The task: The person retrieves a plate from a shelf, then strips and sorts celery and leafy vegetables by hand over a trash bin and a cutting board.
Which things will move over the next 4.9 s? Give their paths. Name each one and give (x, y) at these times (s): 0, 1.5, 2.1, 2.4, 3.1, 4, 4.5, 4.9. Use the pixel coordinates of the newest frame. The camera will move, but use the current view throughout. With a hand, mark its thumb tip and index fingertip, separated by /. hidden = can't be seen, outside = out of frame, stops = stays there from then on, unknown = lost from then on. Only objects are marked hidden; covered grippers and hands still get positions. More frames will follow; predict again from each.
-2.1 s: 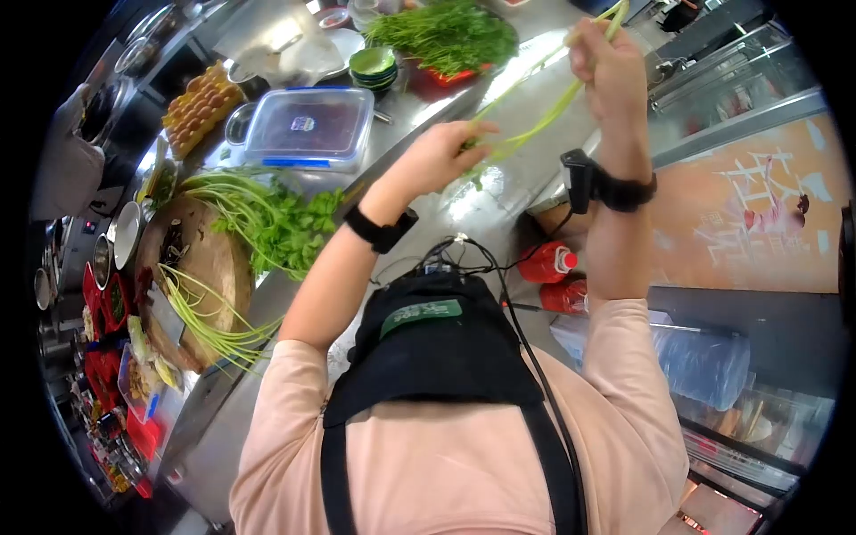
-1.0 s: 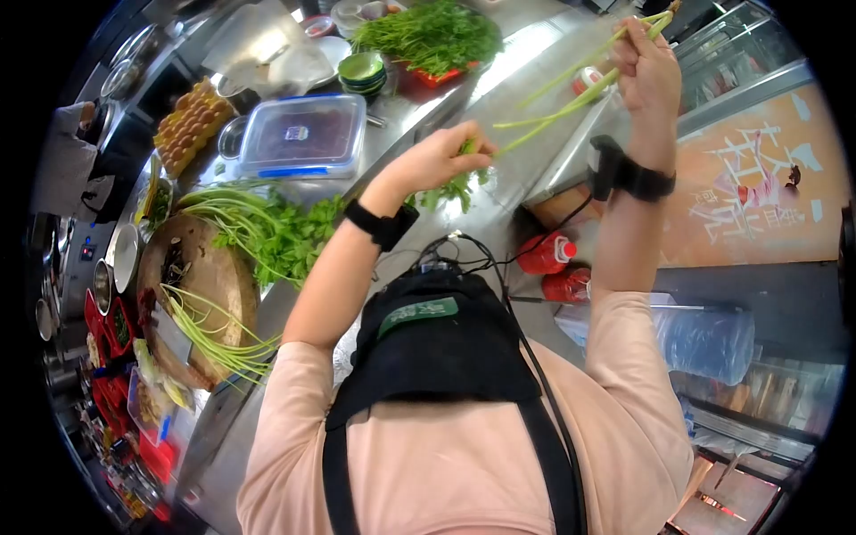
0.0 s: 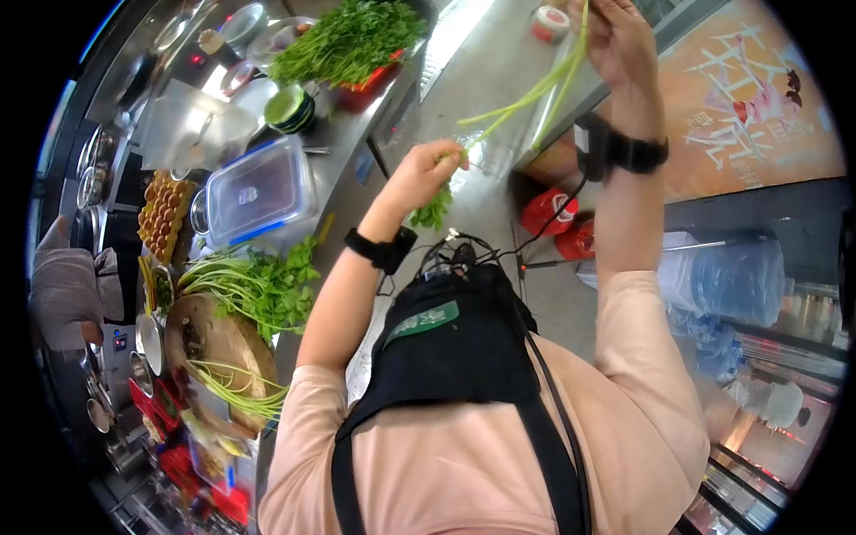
pale green celery stalk: (551, 80) (678, 76) (608, 59) (602, 69) (447, 136) (285, 330) (246, 393) hidden
torn celery leaves: (432, 206) outside hidden hidden hidden hidden hidden hidden
long metal mop pole with gray and orange grip: (578, 262) (578, 262) (578, 262) (578, 262) (617, 253) (542, 209) (479, 176) (487, 172)
left hand: (465, 157)/(466, 170) outside (593, 42)/(608, 40) (598, 72)/(602, 75) (411, 118)/(416, 117) (215, 368)/(213, 372) (227, 357)/(223, 349) (291, 332)/(285, 315)
right hand: outside (733, 46)/(727, 48) (602, 45)/(605, 48) (627, 89)/(632, 83) (692, 227)/(690, 233) (644, 142)/(637, 136) (466, 195)/(460, 197) (478, 200)/(477, 203)

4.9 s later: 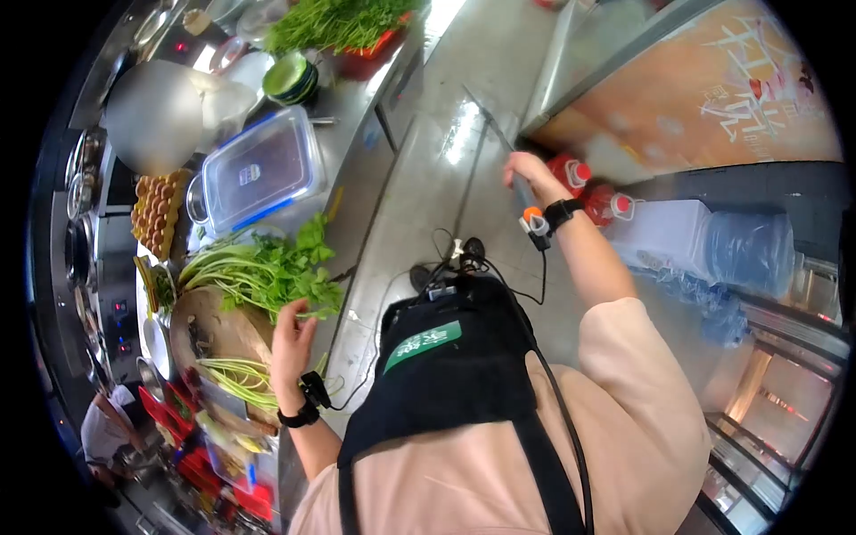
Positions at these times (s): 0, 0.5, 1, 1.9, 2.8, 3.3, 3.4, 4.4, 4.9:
long metal mop pole with gray and orange grip: (502, 138) (519, 118) (437, 148) (468, 177) (593, 167) (605, 159) (595, 167) (495, 135) (529, 137)
left hand: (313, 321)/(305, 303) (327, 338)/(321, 319) (314, 350)/(307, 331) (320, 358)/(315, 337) (400, 262)/(396, 238) (305, 306)/(302, 308) (282, 324)/(282, 326) (242, 252)/(244, 252) (392, 203)/(384, 217)
right hand: (507, 166)/(507, 169) (499, 156)/(501, 154) (439, 182)/(441, 184) (470, 219)/(468, 225) (675, 163)/(670, 163) (708, 142)/(702, 149) (694, 133)/(690, 140) (597, 149)/(598, 156) (613, 153)/(612, 158)

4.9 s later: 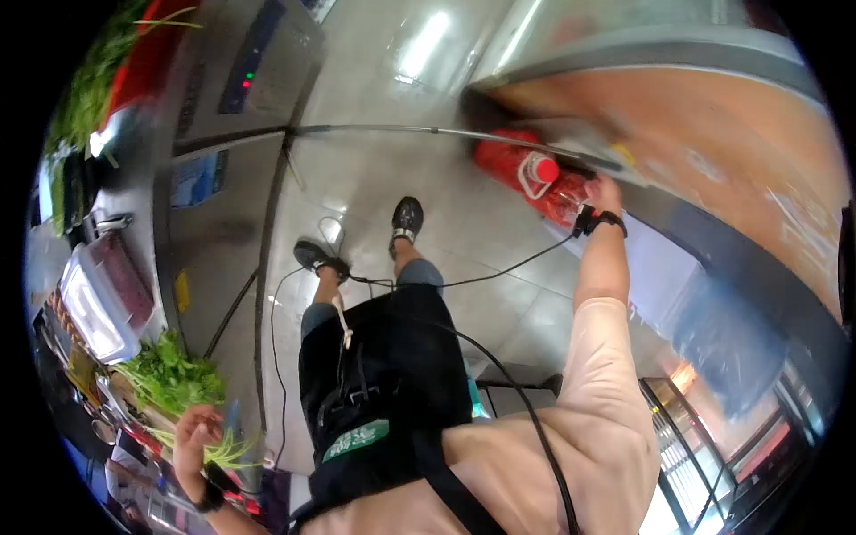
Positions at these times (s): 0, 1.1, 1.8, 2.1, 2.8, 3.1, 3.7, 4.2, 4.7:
long metal mop pole with gray and orange grip: (461, 132) (668, 196) (669, 216) (668, 220) hidden hidden hidden hidden hidden
leafy celery stalk with root: hidden hidden hidden hidden hidden (114, 426) (105, 462) (95, 466) hidden
left hand: (203, 424)/(208, 410) (193, 466)/(188, 429) (213, 515)/(199, 481) (200, 501)/(199, 482) (143, 409)/(146, 404) (134, 426)/(138, 423) (123, 478)/(122, 476) (118, 482)/(117, 476) (137, 491)/(136, 486)
right hand: (598, 172)/(594, 175) (799, 242)/(792, 253) (793, 244)/(788, 240) (759, 236)/(753, 233) (124, 454)/(118, 441) (121, 434)/(121, 421) (105, 465)/(108, 464) unknown

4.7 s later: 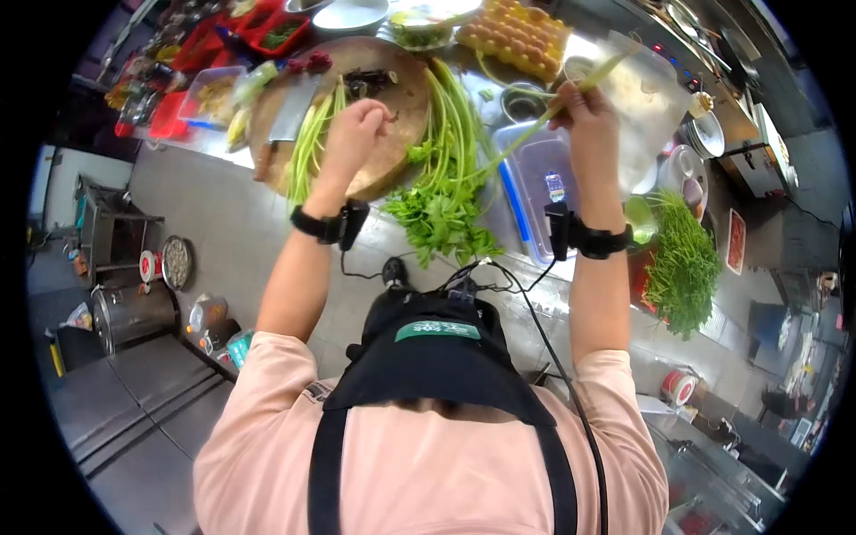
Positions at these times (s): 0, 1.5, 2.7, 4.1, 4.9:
leafy celery stalk with root: (524, 136) (423, 99) (476, 135) (313, 121) (309, 117)
left hand: (383, 111)/(390, 118) (376, 128)/(379, 142) (344, 103)/(351, 112) (299, 164)/(310, 169) (273, 191)/(274, 201)
right hand: (568, 83)/(560, 89) (489, 18)/(486, 37) (542, 39)/(528, 44) (325, 47)/(326, 60) (374, 11)/(366, 27)

